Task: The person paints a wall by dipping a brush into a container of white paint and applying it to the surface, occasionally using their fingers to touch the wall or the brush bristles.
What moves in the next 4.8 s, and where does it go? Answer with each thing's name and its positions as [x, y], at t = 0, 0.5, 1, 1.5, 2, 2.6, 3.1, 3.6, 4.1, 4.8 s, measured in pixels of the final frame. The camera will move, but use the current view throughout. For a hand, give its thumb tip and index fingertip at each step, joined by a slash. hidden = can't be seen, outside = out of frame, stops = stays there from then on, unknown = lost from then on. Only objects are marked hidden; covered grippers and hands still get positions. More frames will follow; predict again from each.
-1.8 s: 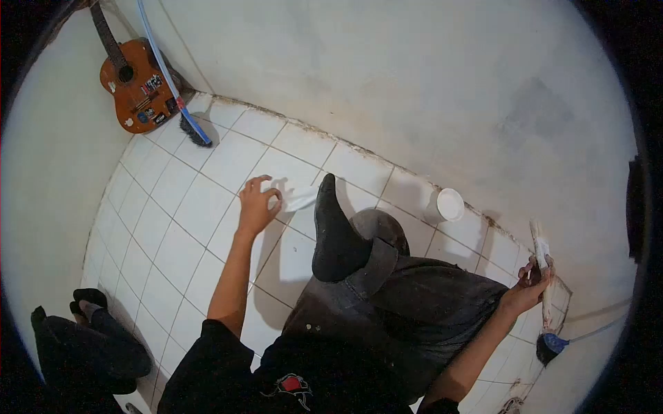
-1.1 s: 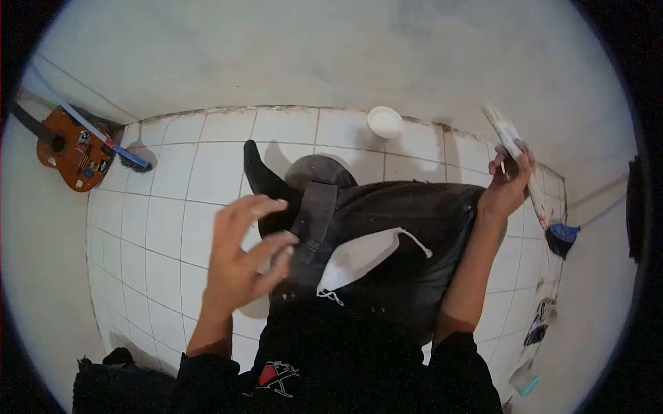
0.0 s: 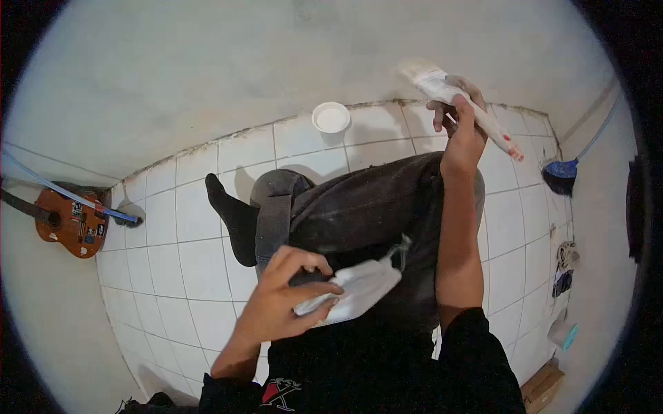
white paintbrush: [460, 101] [349, 75] [332, 85] [332, 89] [330, 91] [331, 93] [371, 66] [324, 43] [300, 66] [346, 35]
white face mask: [354, 291] [343, 281] stops
left hand: [330, 303]/[336, 291] [287, 79]/[290, 82] [289, 101]/[289, 99] [290, 105]/[290, 105] [290, 108]/[289, 108] [287, 108]/[287, 105] [285, 106]/[285, 105] [290, 106]/[290, 98] [292, 118]/[294, 110] [295, 118]/[297, 112]
right hand: [460, 93]/[449, 81] [344, 83]/[343, 76] [327, 87]/[330, 81] [326, 94]/[332, 90] [324, 97]/[330, 93] [326, 99]/[334, 92] [381, 51]/[380, 55] [361, 43]/[341, 35] [321, 80]/[303, 72] [349, 44]/[347, 31]

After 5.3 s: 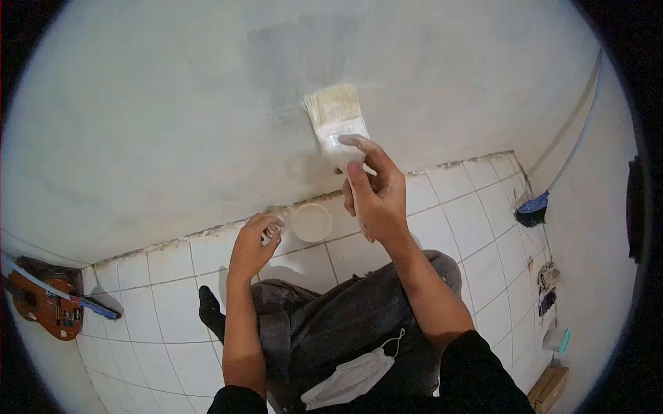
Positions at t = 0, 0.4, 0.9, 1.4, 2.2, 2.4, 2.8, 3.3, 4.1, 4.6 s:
white paintbrush: [345, 148] [342, 155] [328, 160] [307, 174] [333, 188] [343, 190] [326, 196] [322, 200] [316, 205] [317, 206]
right hand: [349, 163]/[343, 141] [348, 170]/[340, 151] [333, 177]/[328, 154] [308, 190]/[302, 174] [328, 205]/[318, 184] [325, 191]/[328, 186] [318, 201]/[326, 199] [315, 204]/[327, 203] [306, 213]/[312, 209] [307, 215]/[313, 206]

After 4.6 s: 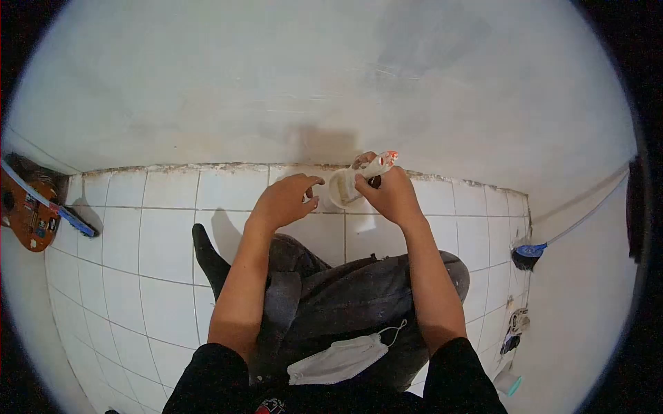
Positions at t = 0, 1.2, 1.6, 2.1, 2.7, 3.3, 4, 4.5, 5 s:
white paintbrush: [368, 174] [373, 171] [369, 172] [379, 169] [420, 158] [385, 168] [360, 135] [367, 49] [365, 75]
right hand: [356, 180]/[362, 173] [361, 177]/[370, 177] [358, 179]/[366, 175] [375, 172]/[383, 174] [446, 148]/[430, 142] [400, 182]/[379, 156] [348, 166]/[349, 139] [362, 55]/[358, 37] [363, 80]/[358, 66]

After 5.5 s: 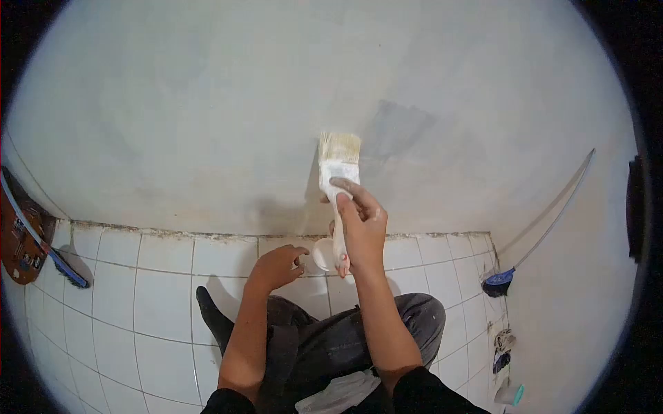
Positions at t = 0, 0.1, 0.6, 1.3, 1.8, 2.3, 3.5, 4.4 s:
white paintbrush: [339, 188] [343, 190] [332, 187] [334, 191] [325, 170] [390, 199] [348, 242] [378, 224]
right hand: [341, 194]/[334, 182] [344, 195]/[337, 183] [332, 192]/[328, 180] [333, 197]/[329, 186] [323, 179]/[317, 167] [386, 210]/[385, 195] [341, 242]/[343, 240] [389, 211]/[385, 205]

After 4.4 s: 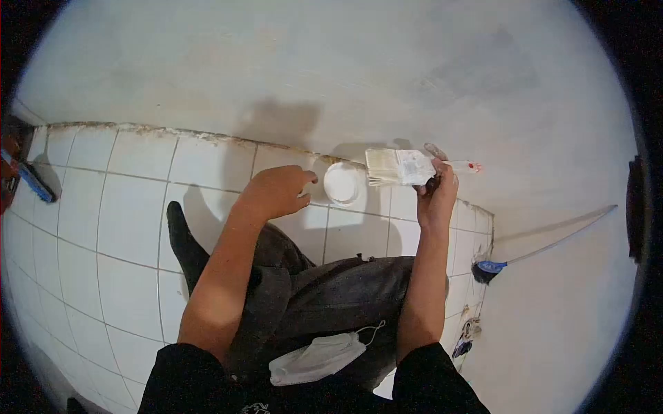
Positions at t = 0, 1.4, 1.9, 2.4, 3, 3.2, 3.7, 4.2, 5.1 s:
white paintbrush: [418, 168] [430, 41] [428, 55] [392, 69] [379, 105] [430, 64] [431, 176] [383, 172] [377, 175]
right hand: [438, 158]/[431, 148] [382, 59]/[421, 21] [391, 76]/[416, 38] [357, 98]/[386, 55] [355, 132]/[372, 92] [405, 96]/[425, 58] [438, 156]/[431, 157] [380, 159]/[385, 167] [375, 163]/[376, 162]

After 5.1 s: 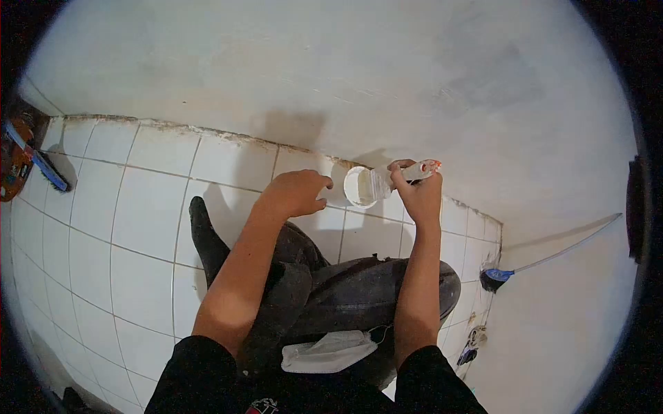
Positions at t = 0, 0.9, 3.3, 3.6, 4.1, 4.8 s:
white paintbrush: [395, 179] [398, 178] [426, 160] [434, 159] [452, 126] [411, 123]
right hand: [393, 167]/[394, 166] [396, 166]/[399, 167] [420, 182]/[416, 170] [422, 182]/[426, 163] [457, 142]/[473, 112] [421, 127]/[433, 104]

